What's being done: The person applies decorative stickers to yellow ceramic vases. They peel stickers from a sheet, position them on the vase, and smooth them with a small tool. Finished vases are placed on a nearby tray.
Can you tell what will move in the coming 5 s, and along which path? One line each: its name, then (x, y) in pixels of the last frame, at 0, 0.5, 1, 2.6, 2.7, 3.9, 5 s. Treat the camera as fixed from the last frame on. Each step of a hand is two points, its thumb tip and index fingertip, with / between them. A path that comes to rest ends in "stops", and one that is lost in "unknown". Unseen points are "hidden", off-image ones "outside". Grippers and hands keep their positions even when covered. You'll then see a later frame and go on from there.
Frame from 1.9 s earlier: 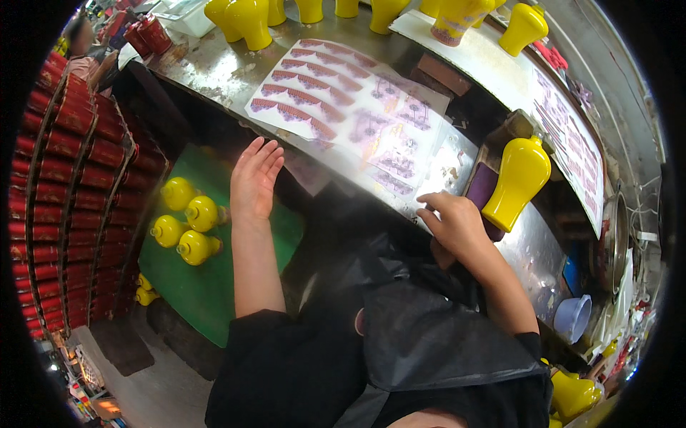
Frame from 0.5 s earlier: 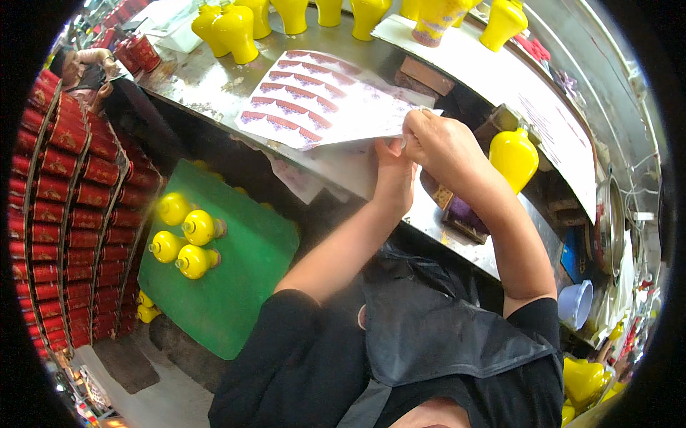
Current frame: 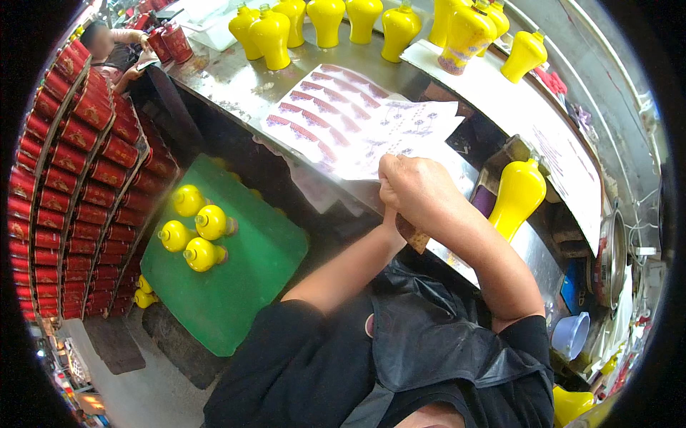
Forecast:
white decal sheet: (359, 123) (355, 138) (353, 159) (555, 176) (558, 189) (533, 275) (538, 273)
brown flat scraper: (414, 234) (390, 257) (409, 295) hidden hidden hidden (515, 249)
red patterned sticker strip: hidden hidden hidden hidden hidden (525, 324) (540, 321)
left hand: (413, 165)/(421, 160) (394, 188)/(404, 181) (358, 208)/(363, 196) (539, 96)/(540, 104) (546, 108)/(546, 115) (526, 239)/(546, 226) (508, 212)/(495, 166)
right hand: (388, 182)/(394, 178) (365, 196)/(365, 196) (389, 247)/(385, 237) (566, 270)/(565, 268) (567, 283)/(564, 281) (542, 329)/(539, 331) (525, 207)/(527, 191)

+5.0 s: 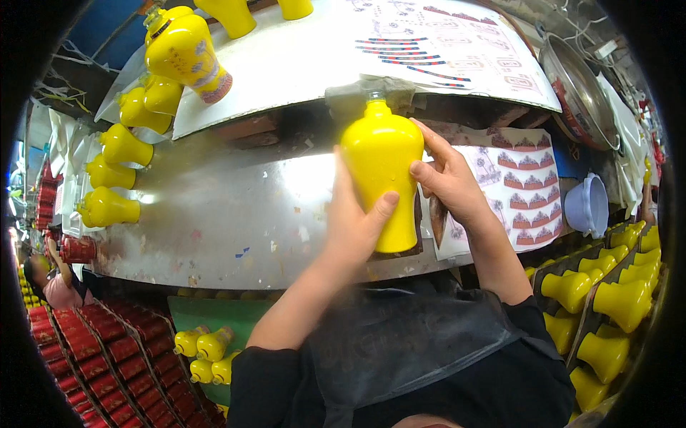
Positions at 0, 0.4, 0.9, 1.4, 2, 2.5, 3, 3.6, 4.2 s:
brown flat scraper: (437, 217) (448, 180) (443, 161) (454, 248) (431, 285) (480, 287) (512, 287) (493, 329) (464, 301)
red patterned sticker strip: (536, 236) (536, 236) (536, 236) (536, 236) (536, 236) (536, 236) (543, 244) (493, 237) (375, 271)
left hand: (391, 192)/(343, 144) (398, 202)/(336, 147) (402, 203)/(342, 149) (392, 223)/(341, 168) (373, 229)/(344, 182) (368, 229)/(339, 185) (381, 253)/(358, 214) (466, 242)/(467, 230) (346, 261)/(335, 247)
right hand: (411, 164)/(410, 125) (430, 129)/(418, 111) (424, 124)/(378, 95) (417, 196)/(415, 159) (412, 238)/(406, 207) (518, 251)/(522, 238) (525, 251)/(525, 246) (493, 273)/(479, 227) (416, 274)/(413, 269)

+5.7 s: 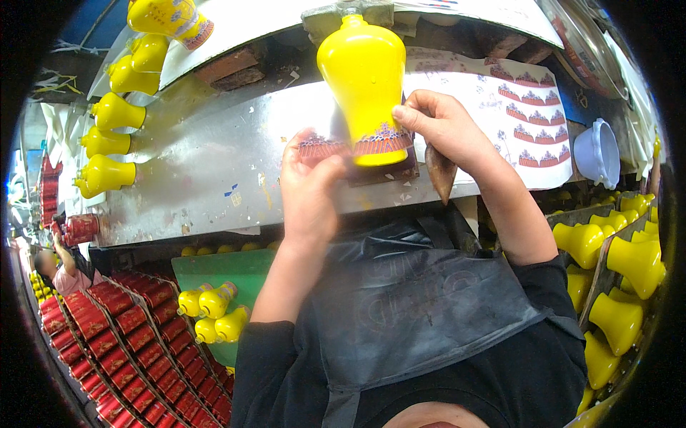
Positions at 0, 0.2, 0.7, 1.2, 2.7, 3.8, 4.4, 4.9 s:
brown flat scraper: (441, 171) (456, 169) (451, 201) (428, 227) (441, 106) (432, 199) stops
red patterned sticker strip: (359, 146) (360, 147) (375, 147) (385, 147) (385, 152) (381, 146) (383, 150) (384, 153)
left hand: (338, 156)/(312, 126) (332, 159)/(316, 125) (318, 149)/(300, 120) (367, 145)/(342, 115) (367, 118)/(331, 82) (363, 141)/(332, 103) (367, 145)/(338, 105) (368, 147)/(341, 110)
right hand: (394, 111)/(401, 120) (406, 116)/(408, 131) (437, 142)/(427, 128) (420, 175)/(417, 132) (411, 45)/(391, 26) (392, 142)/(398, 99) (396, 142)/(399, 99) (395, 148)/(401, 103)

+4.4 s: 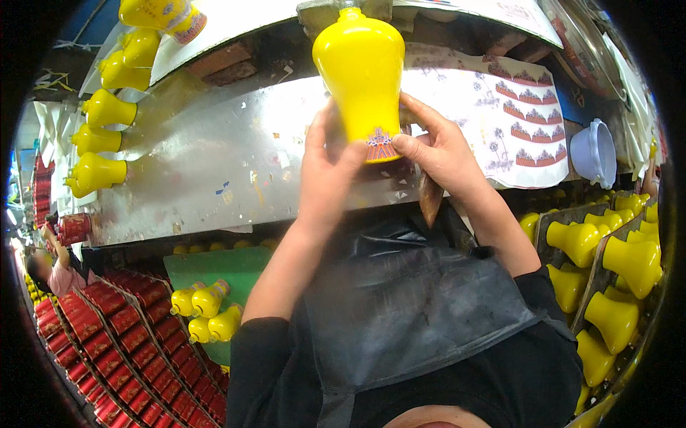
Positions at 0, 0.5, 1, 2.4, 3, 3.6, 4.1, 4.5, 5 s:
brown flat scraper: (430, 196) (428, 195) (429, 196) (398, 237) (389, 236) (399, 228) (404, 188) (433, 145) (387, 133)
left hand: (362, 141)/(332, 100) (364, 143)/(336, 105) (367, 145)/(337, 104) (304, 127)/(315, 105) (333, 160)/(340, 140) (397, 234)/(393, 218) (379, 205)/(370, 188) (369, 148)/(339, 111) (373, 144)/(338, 106)
right hand: (392, 138)/(396, 95) (391, 144)/(397, 99) (395, 141)/(398, 98) (410, 233)/(404, 218) (392, 246)/(398, 229) (412, 231)/(405, 219) (415, 194)/(399, 166) (440, 141)/(430, 103) (404, 129)/(396, 108)

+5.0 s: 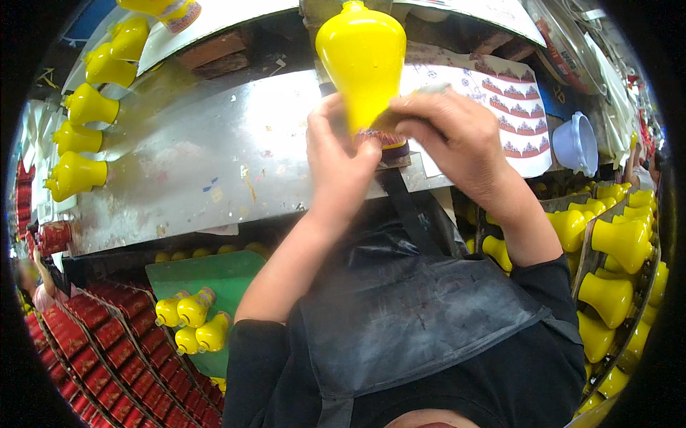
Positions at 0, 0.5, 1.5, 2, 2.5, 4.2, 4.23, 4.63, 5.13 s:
brown flat scraper: (390, 121) (419, 111) (417, 112) (363, 159) (442, 155) (421, 181) stops
left hand: (370, 136)/(334, 98) (363, 130)/(343, 100) (374, 172)/(353, 132) (367, 142)/(340, 92) (372, 139)/(345, 90) (346, 112)/(334, 95) (344, 113)/(333, 96) (359, 119)/(338, 95) (340, 119)/(334, 97)
right hand: (405, 117)/(400, 96) (418, 112)/(423, 91) (415, 108)/(419, 87) (400, 161)/(384, 150) (432, 111)/(423, 102) (387, 126)/(392, 89) stops

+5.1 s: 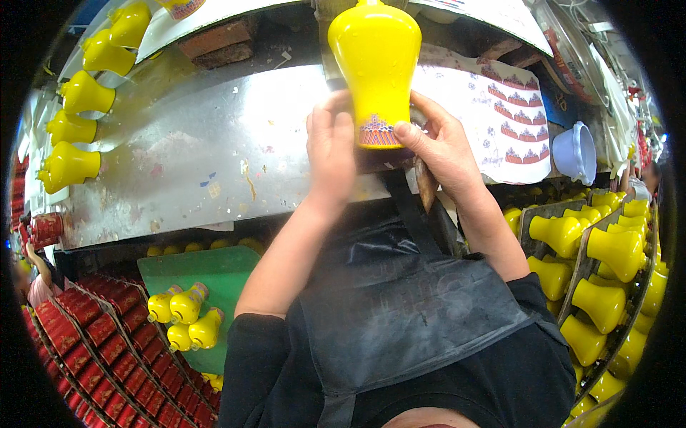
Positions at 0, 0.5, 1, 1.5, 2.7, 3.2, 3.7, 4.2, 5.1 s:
yellow ceramic vase: (376, 68) (376, 67) (377, 66) (379, 63) (376, 68) (375, 68) (373, 64) (374, 58) (375, 54)
brown flat scraper: (426, 184) (426, 183) (426, 181) (389, 95) (429, 108) (365, 161) (385, 91) (421, 123) (452, 136)
red patterned sticker strip: (376, 134) (380, 133) (378, 131) (390, 131) (383, 131) (381, 130) (384, 132) (376, 124) (381, 120)
left hand: (347, 116)/(341, 94) (356, 125)/(347, 96) (357, 128)/(346, 97) (369, 141)/(351, 97) (379, 176)/(354, 128) (368, 169)/(353, 131) (375, 158)/(354, 119) (391, 140)/(355, 82) (115, 99)/(122, 96)
right hand: (394, 128)/(398, 93) (394, 128)/(398, 94) (397, 122)/(398, 94) (406, 105)/(397, 81) (431, 121)/(441, 106) (393, 172)/(382, 159) (402, 102)/(395, 83) (433, 119)/(431, 94) (460, 141)/(462, 120)

